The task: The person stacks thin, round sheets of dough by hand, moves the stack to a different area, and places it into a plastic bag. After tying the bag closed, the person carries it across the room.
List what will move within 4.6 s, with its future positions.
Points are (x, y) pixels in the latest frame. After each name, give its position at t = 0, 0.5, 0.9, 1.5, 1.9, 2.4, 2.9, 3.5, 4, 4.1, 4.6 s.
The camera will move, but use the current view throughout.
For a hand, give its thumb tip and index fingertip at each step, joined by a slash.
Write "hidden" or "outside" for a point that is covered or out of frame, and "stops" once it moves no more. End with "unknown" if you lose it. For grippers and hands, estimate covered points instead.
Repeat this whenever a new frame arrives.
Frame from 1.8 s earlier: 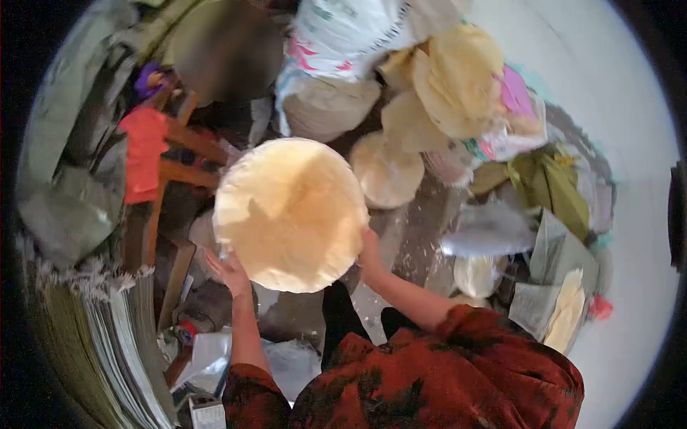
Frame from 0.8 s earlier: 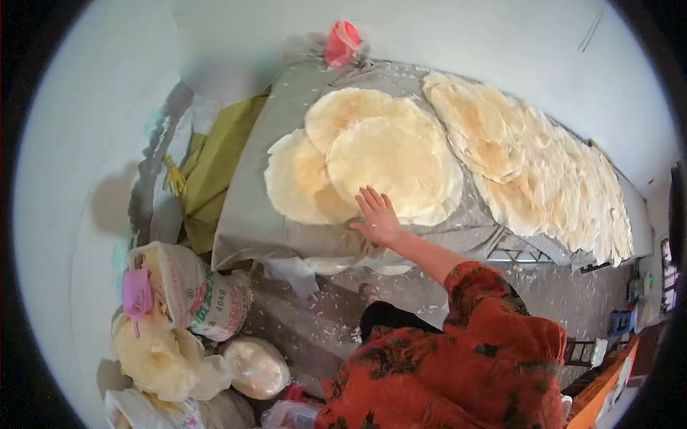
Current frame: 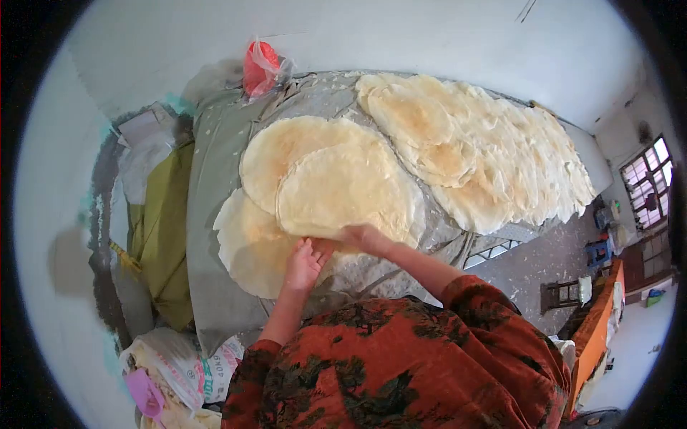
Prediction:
thick stack of round dough sheets: (348, 193) (352, 135) (343, 182) (352, 91) (311, 150) (303, 151) (304, 152) (305, 157) (323, 97) (340, 132) (343, 157)
left hand: (308, 242)/(310, 235) (301, 246)/(292, 243) (302, 235)/(296, 234) (263, 204)/(256, 202) (266, 198)/(266, 201) (265, 189)/(268, 189) (254, 191)/(245, 192) (250, 183)/(259, 179) (291, 202)/(290, 200) (297, 203)/(295, 202) (307, 187)/(309, 186)
right hand: (342, 240)/(341, 233) (365, 166)/(357, 161) (343, 232)/(340, 224) (365, 80)/(362, 79) (296, 183)/(296, 181) (298, 157)/(303, 158) (293, 179)/(288, 177) (281, 193)/(287, 183) (344, 129)/(333, 123) (349, 172)/(340, 167) (325, 187)/(332, 182)

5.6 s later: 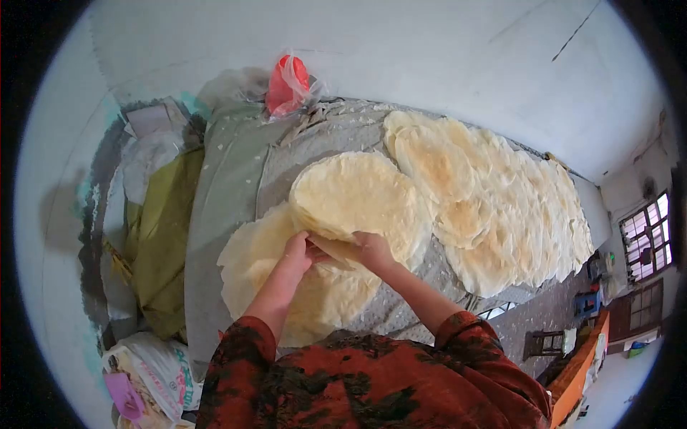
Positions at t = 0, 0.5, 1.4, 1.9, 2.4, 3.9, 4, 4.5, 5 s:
thick stack of round dough sheets: (357, 204) (375, 140) (367, 202) (363, 206) (359, 204) (356, 156) (340, 197) (325, 270) (332, 270)
left hand: (312, 230)/(317, 230) (307, 237)/(308, 238) (308, 225)/(304, 224) (309, 224)/(315, 223) (312, 232)/(318, 225) (265, 264)/(285, 262) (257, 277)/(283, 275) (281, 309)/(285, 300) (280, 303)/(287, 296)
right hand: (349, 250)/(351, 247) (409, 147)/(403, 143) (359, 239)/(359, 234) (334, 255)/(343, 235) (325, 257)/(340, 229) (391, 202)/(380, 194) (360, 265)/(349, 255) (385, 297)/(392, 278) (399, 270)/(415, 259)

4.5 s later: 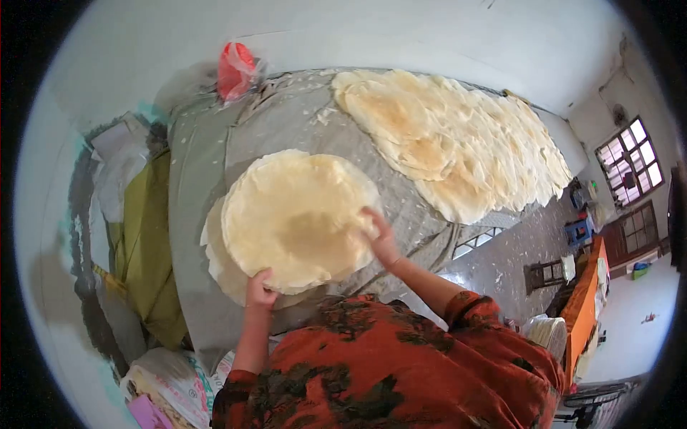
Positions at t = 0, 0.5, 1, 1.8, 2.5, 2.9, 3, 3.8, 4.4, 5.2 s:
thick stack of round dough sheets: (299, 220) (291, 223) (290, 220) (291, 220) (294, 213) (293, 217) (293, 218) (292, 229) (295, 225) (290, 160)
left hand: (267, 270)/(269, 262) (264, 263)/(270, 257) (261, 261)/(270, 253) (247, 262)/(262, 250) (244, 265)/(260, 250) (263, 267)/(264, 257) (266, 270)/(264, 258) (262, 268)/(264, 262) (264, 268)/(264, 260) (234, 258)/(250, 242)
right hand: (362, 233)/(365, 215) (370, 206)/(385, 194) (350, 212)/(361, 193) (342, 188)/(345, 182) (352, 203)/(348, 195) (355, 215)/(358, 211) (359, 196)/(368, 192) (310, 159)/(320, 142) (301, 217)/(292, 187) (322, 93)/(308, 83)

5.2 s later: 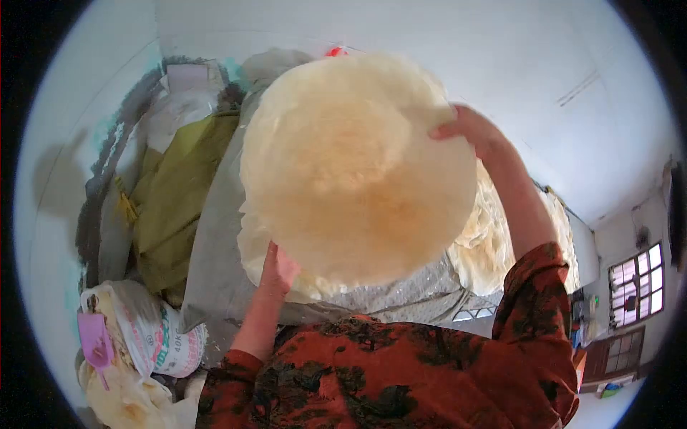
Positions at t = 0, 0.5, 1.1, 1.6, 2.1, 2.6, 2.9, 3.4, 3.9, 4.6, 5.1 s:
thick stack of round dough sheets: (354, 177) (328, 232) (278, 310) outside outside outside outside outside outside hidden hidden
thin stack of ragged round dough sheets: (252, 247) (252, 247) (252, 247) (252, 247) (252, 247) (252, 247) (252, 247) (252, 247) (252, 247) (333, 229) (343, 165)
left hand: (275, 238)/(293, 231) (303, 238)/(296, 231) (285, 418)/(256, 413) outside outside outside outside outside outside (324, 295)/(323, 278) (285, 267)/(283, 261)
right hand: (433, 139)/(420, 124) (394, 218)/(388, 212) (332, 310)/(316, 284) outside outside outside outside outside (279, 375)/(270, 357) (318, 231)/(315, 229) (347, 224)/(337, 213)

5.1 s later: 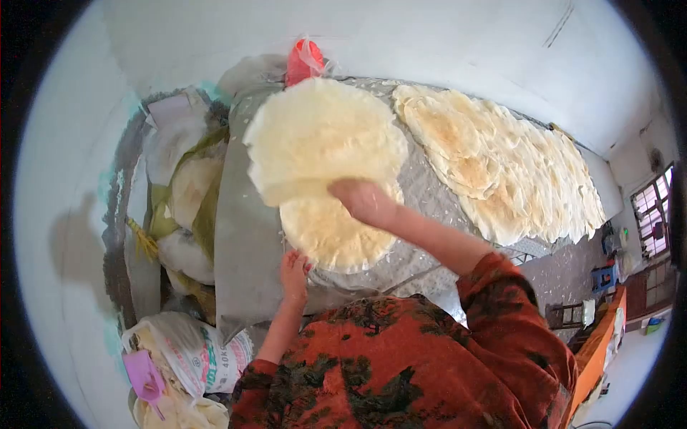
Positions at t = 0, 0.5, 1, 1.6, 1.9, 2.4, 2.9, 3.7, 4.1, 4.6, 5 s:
thin stack of ragged round dough sheets: (326, 145) (339, 200) (337, 157) (345, 187) (341, 195) (330, 121) (336, 196) (358, 216) (343, 232) outside outside
left hand: (302, 257)/(299, 252) (312, 249)/(312, 248) (317, 245)/(313, 238) (302, 238)/(297, 236) (304, 227)/(307, 223) (300, 241)/(292, 237) (306, 227)/(312, 222) (306, 241)/(313, 235) (323, 278)/(309, 272) outside outside
right hand: (346, 200)/(334, 193) (350, 246)/(345, 239) (372, 153)/(367, 152) (351, 223)/(348, 220) (332, 236)/(332, 234) (370, 143)/(363, 140) (327, 246)/(332, 235) (405, 192)/(399, 194) (392, 206)/(389, 195) outside outside

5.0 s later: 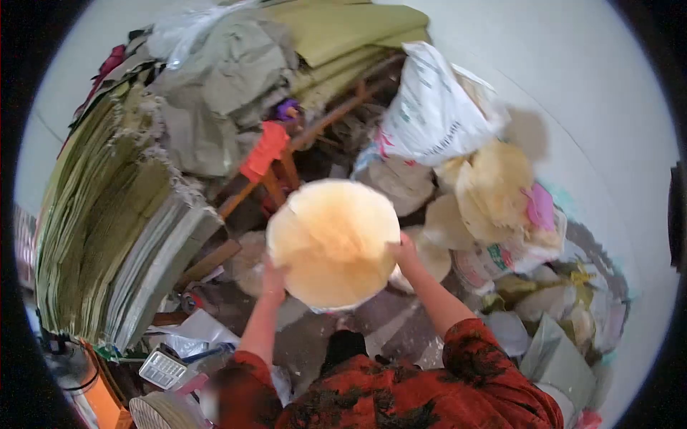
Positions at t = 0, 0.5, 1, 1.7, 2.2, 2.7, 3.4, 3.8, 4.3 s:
round slatted bamboo rack: (153, 414) (153, 414) (153, 414) (153, 414) outside outside (255, 346) (336, 250) (320, 254)
left hand: (291, 271)/(284, 259) (293, 253)/(275, 244) (310, 260)/(288, 242) (198, 405)/(202, 402) outside outside (279, 410)/(272, 389) (332, 311)/(323, 306) (309, 323)/(303, 319)
right hand: (390, 247)/(389, 240) (384, 255)/(393, 236) (364, 264)/(364, 239) (338, 293)/(344, 266) (241, 376)/(241, 359) (251, 391)/(253, 379) (313, 334)/(309, 317) (386, 246)/(386, 235) (333, 273)/(323, 233)

